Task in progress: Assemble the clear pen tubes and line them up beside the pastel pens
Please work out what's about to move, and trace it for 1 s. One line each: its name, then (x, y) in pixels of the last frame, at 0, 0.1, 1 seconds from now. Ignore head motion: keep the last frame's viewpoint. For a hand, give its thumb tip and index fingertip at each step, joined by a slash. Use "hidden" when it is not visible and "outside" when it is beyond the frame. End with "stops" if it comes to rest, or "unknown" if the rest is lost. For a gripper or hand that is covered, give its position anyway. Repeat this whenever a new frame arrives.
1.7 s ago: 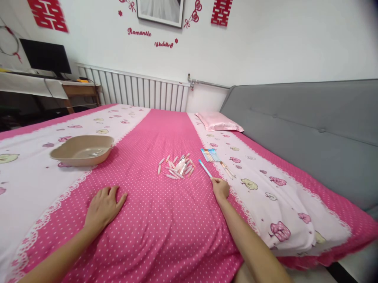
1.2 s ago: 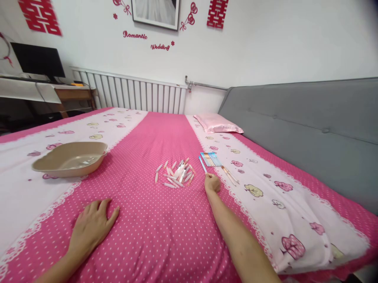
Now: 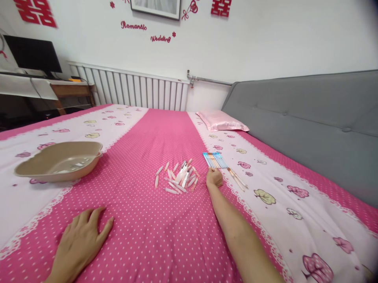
right hand: (211, 168)/(212, 171) (211, 168)/(212, 171) (213, 177)/(214, 177)

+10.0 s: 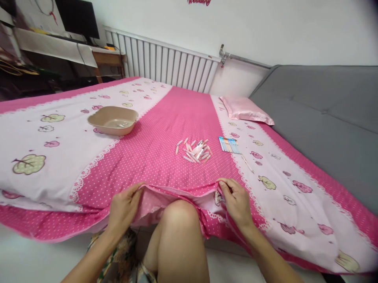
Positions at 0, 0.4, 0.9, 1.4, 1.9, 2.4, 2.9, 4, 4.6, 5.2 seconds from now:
pile of clear pen tubes and refills: (196, 151) (196, 151) (196, 151) (196, 151) (194, 149) (196, 148) (196, 146) (195, 142) stops
left hand: (142, 188)/(144, 183) (129, 180)/(131, 175) unknown
right hand: (221, 181)/(216, 182) (220, 179)/(215, 180) (214, 188)/(208, 188) (210, 147)/(205, 147) (205, 141)/(206, 139) (197, 140)/(192, 140) (196, 141)/(191, 143) (195, 148)/(194, 149) (203, 136)/(203, 138) (210, 127)/(210, 129)

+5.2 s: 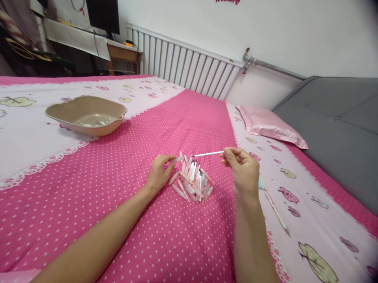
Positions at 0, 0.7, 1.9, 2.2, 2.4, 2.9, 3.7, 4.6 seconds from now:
thin white pen refill: (209, 153) (204, 155) (189, 161) (187, 157) stops
left hand: (175, 162)/(176, 159) (176, 164)/(178, 160) (180, 167)/(183, 162) (175, 164)/(178, 159) stops
right hand: (226, 149)/(225, 150) (219, 151)/(219, 152) (198, 157)/(197, 154) (214, 159)/(213, 153) (213, 173)/(210, 166) (209, 175)/(208, 172) (191, 185)/(192, 179) (199, 174)/(197, 171)

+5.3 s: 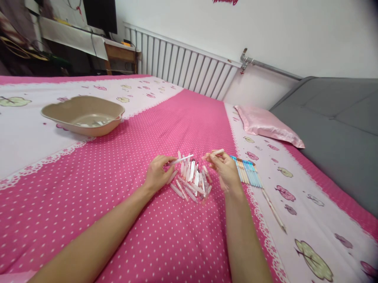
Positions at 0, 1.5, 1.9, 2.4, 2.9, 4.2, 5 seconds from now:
clear pen tube: (176, 161) (180, 166) (181, 166) (183, 168) stops
translucent pink pen barrel: (214, 154) (203, 156) (202, 156) (202, 156) (202, 157) (201, 157) (198, 154)
left hand: (174, 165)/(177, 160) (178, 170)/(182, 165) (178, 170)/(182, 165) (181, 172)/(185, 169) (180, 174)/(185, 176) (182, 175)/(186, 176) (185, 176)/(187, 175)
right hand: (211, 154)/(213, 153) (197, 157)/(200, 155) (196, 158)/(198, 155) (194, 161)/(196, 156) (194, 163)/(195, 156) (192, 162)/(194, 154) (190, 162)/(192, 157)

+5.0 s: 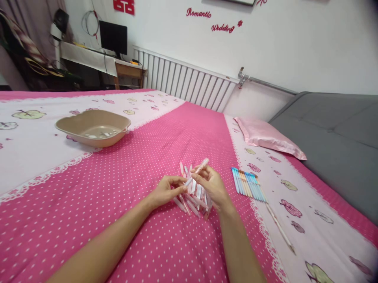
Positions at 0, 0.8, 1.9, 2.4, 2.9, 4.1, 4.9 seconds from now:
translucent pink pen barrel: (202, 166) (201, 165) (197, 164) (197, 164) (197, 165) (198, 164) (209, 160)
left hand: (189, 188)/(191, 187) (190, 190)/(192, 189) (189, 189)/(193, 188) (189, 188)/(193, 188) (189, 189)/(193, 189) (188, 188)/(183, 187) (189, 188)/(186, 195)
right hand: (193, 174)/(196, 169) (193, 173)/(195, 165) (194, 174)/(195, 165) (194, 175)/(193, 163) (192, 176)/(194, 165) (190, 175)/(191, 170) (199, 169)/(202, 162)

